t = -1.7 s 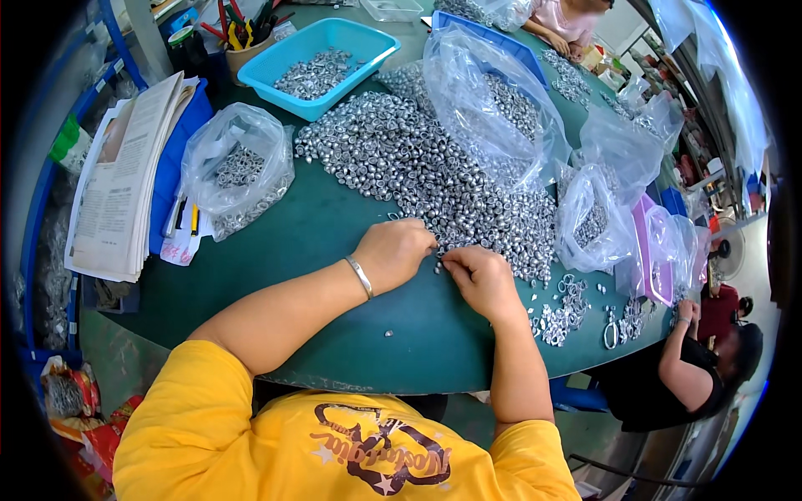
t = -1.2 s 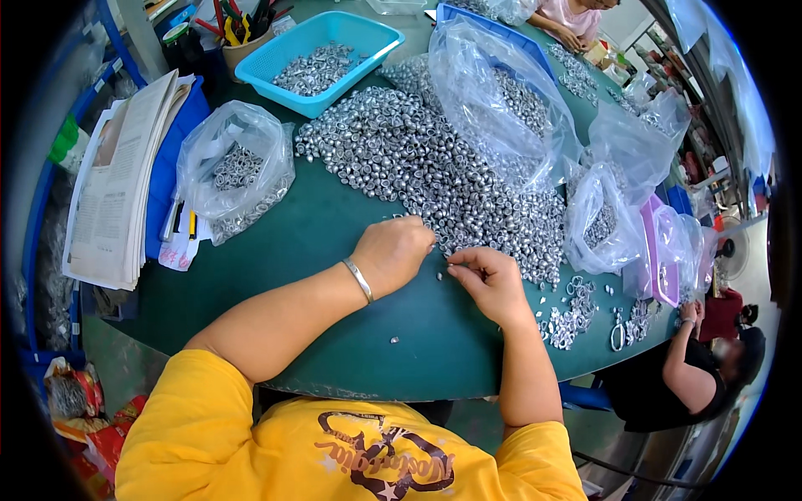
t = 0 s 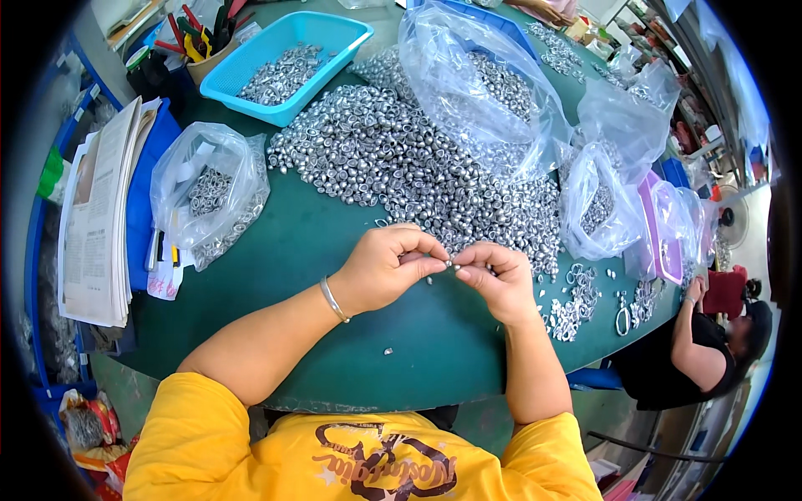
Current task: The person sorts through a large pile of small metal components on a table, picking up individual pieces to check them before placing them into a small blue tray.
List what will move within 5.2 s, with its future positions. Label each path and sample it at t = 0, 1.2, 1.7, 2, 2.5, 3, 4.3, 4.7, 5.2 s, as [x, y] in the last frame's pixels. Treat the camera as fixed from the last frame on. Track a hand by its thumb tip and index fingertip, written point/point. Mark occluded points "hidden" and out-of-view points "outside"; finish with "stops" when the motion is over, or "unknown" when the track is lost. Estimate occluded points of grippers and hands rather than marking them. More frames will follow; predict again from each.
handful of small metal components: hidden hidden hidden hidden hidden hidden [501, 254] [414, 293] [605, 216]
left hand: [439, 265]/[440, 258] [400, 215]/[406, 223] [417, 246]/[422, 242] [410, 228]/[417, 221] [414, 262]/[419, 255] [402, 262]/[402, 253] [406, 252]/[392, 246] [439, 291]/[432, 290] [388, 207]/[378, 166]
right hand: [456, 273]/[456, 260] [438, 285]/[439, 275] [426, 272]/[427, 264] [418, 264]/[416, 259] [458, 256]/[453, 247] [448, 276]/[444, 265] [503, 221]/[499, 234] [421, 252]/[411, 252] [639, 206]/[614, 211]

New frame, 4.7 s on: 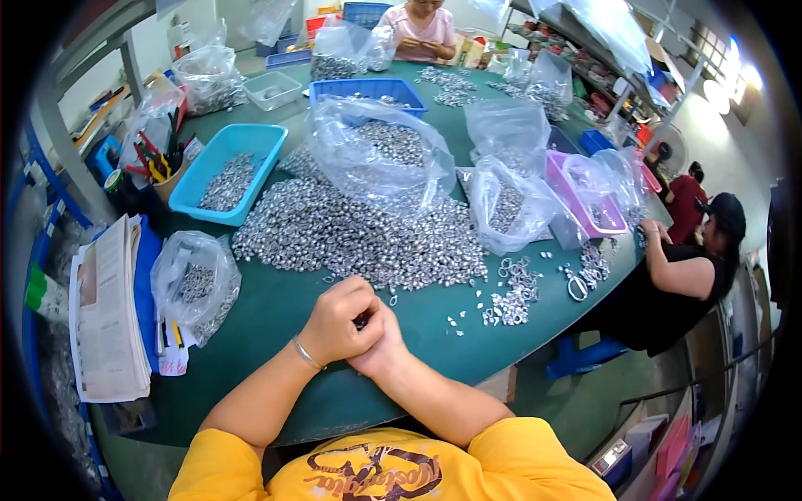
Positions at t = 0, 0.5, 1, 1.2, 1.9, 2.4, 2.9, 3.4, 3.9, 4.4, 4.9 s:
handful of small metal components: [362, 321] [512, 211] hidden hidden hidden hidden hidden hidden hidden hidden hidden
left hand: [379, 312]/[372, 313] [322, 263]/[307, 236] [285, 243]/[268, 221] [288, 242]/[272, 220] [371, 292]/[365, 288] [369, 289]/[370, 282] [418, 413]/[418, 405] [429, 394]/[427, 378] [339, 337]/[335, 335] [343, 336]/[340, 334] [334, 326]/[332, 318]
right hand: [361, 291]/[352, 292] [539, 189]/[517, 204] [373, 310]/[365, 301] [369, 317]/[362, 310] [385, 297]/[390, 289] [377, 293]/[378, 287] [400, 244]/[397, 237] [372, 294]/[359, 283] [414, 153]/[411, 150] [397, 150]/[401, 149] [363, 199]/[360, 193]

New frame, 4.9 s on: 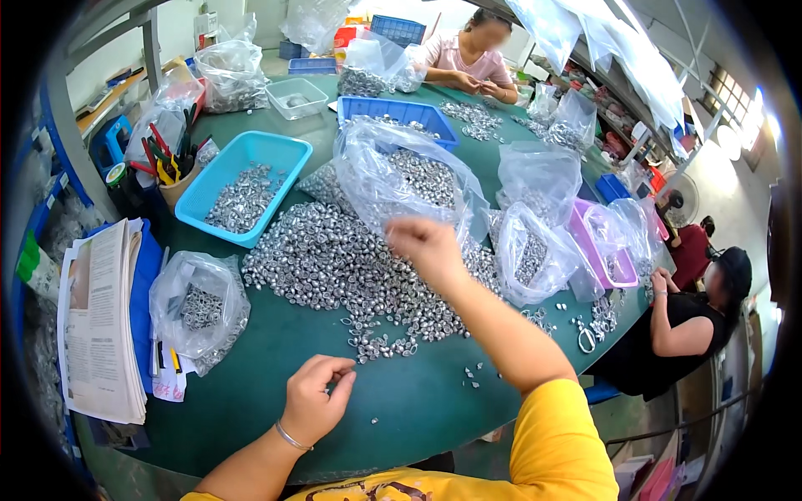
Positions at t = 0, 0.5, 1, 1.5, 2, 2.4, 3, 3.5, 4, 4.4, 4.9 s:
small silver metal piece: hidden [363, 365] [363, 367] [333, 340] hidden hidden hidden hidden hidden hidden hidden
left hand: [351, 373]/[350, 365] [354, 371]/[356, 364] [361, 376]/[360, 363] [331, 347]/[326, 335] [339, 309]/[340, 302] [336, 360]/[339, 356] [337, 367]/[340, 359] [331, 369]/[338, 364] [313, 351]/[313, 346] [331, 364]/[331, 358] [346, 376]/[345, 365]
right hand: [392, 239]/[389, 232] [367, 363]/[363, 358] [370, 367]/[367, 363] [380, 351]/[381, 348] [401, 323]/[399, 317] [404, 338]/[395, 335] [378, 358]/[374, 353] [378, 358]/[372, 353] [360, 358]/[349, 354] [362, 366]/[358, 361] [359, 371]/[356, 367]

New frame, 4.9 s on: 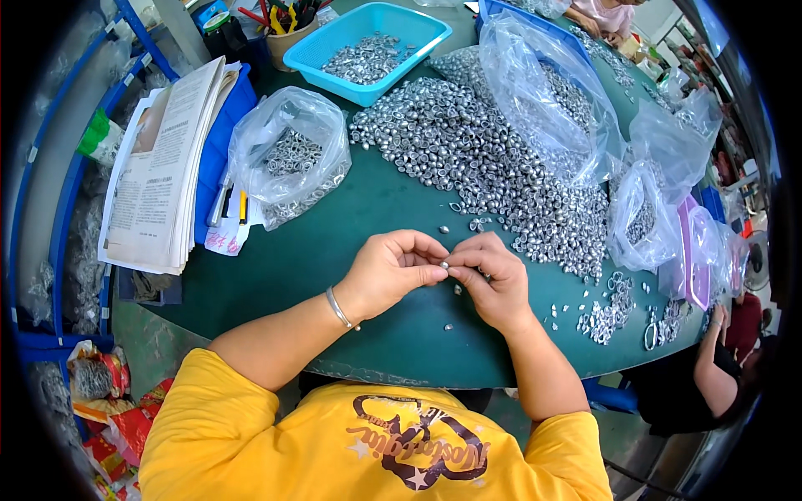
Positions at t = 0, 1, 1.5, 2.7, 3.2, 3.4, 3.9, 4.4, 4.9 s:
small silver metal piece: [445, 266] [448, 258] [482, 237] hidden hidden hidden hidden hidden hidden
left hand: [440, 267]/[442, 254] [435, 268]/[433, 259] [412, 236]/[414, 231] [414, 243]/[413, 237] [428, 258]/[424, 252] [423, 243]/[429, 246] [418, 240]/[431, 241] [401, 218]/[406, 227] [452, 293]/[460, 284]
right hand: [455, 267]/[455, 260] [457, 258]/[451, 248] [481, 243]/[479, 226] [453, 263]/[455, 257] [475, 234]/[462, 227] [485, 229]/[469, 227] [507, 219]/[491, 229] [460, 298]/[467, 280] [502, 280]/[494, 271]

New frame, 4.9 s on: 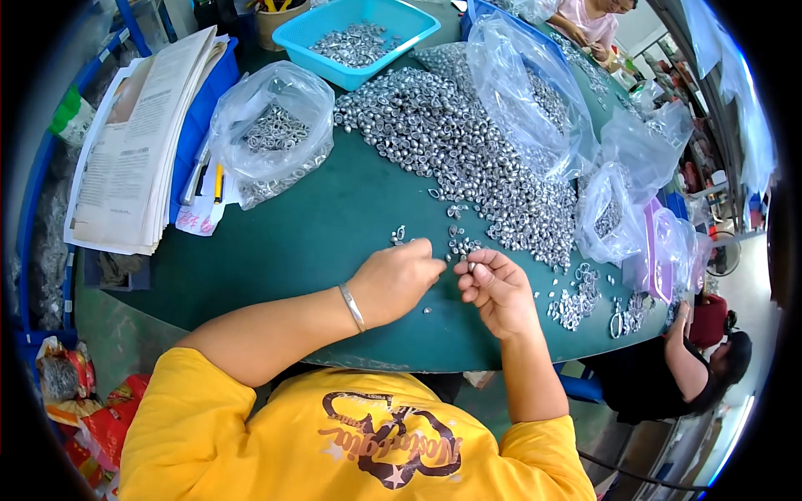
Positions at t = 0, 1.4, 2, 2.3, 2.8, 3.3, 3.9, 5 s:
handful of silver metal pieces: hidden [429, 354] [429, 350] [430, 350] [432, 350] [429, 349] [429, 338] [429, 341]
small silver metal piece: hidden hidden [454, 210] [470, 244] hidden hidden hidden hidden
left hand: [430, 278]/[437, 269] [452, 336]/[451, 355] [451, 335]/[453, 352] unknown
right hand: [478, 266]/[470, 257] [453, 289]/[445, 255] [464, 225]/[461, 214] [472, 249]/[480, 239] [474, 215]/[473, 213] [481, 211]/[474, 214] [469, 280]/[462, 277] [494, 273]/[483, 269]

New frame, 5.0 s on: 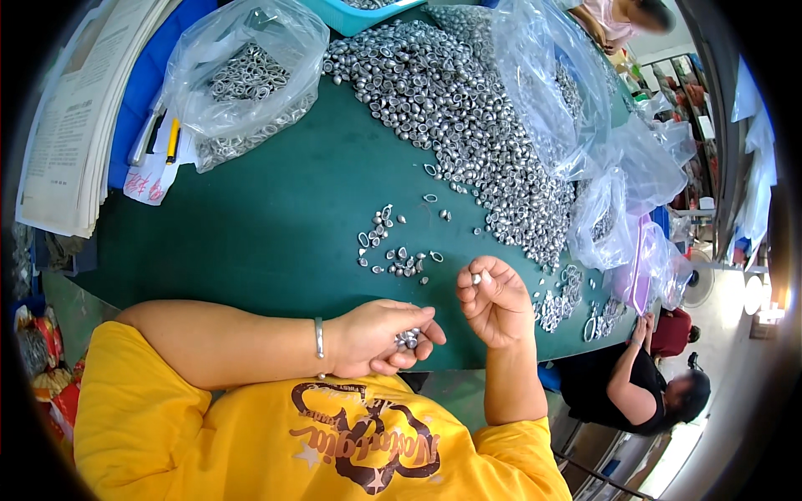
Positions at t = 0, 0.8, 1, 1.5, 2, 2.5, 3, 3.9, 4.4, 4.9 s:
small silver metal piece: hidden hidden [417, 265] [445, 299] hidden hidden hidden hidden hidden hidden
small silver metal piece: hidden hidden hidden hidden hidden hidden hidden hidden [444, 210] [459, 217]
right hand: [488, 272]/[476, 266] [446, 299]/[442, 289] [433, 275]/[428, 259] [443, 310]/[440, 296] [411, 196]/[422, 150] [373, 227]/[375, 167] [485, 173]/[487, 167] [491, 201]/[488, 181] [452, 211]/[449, 202] [460, 218]/[455, 206]

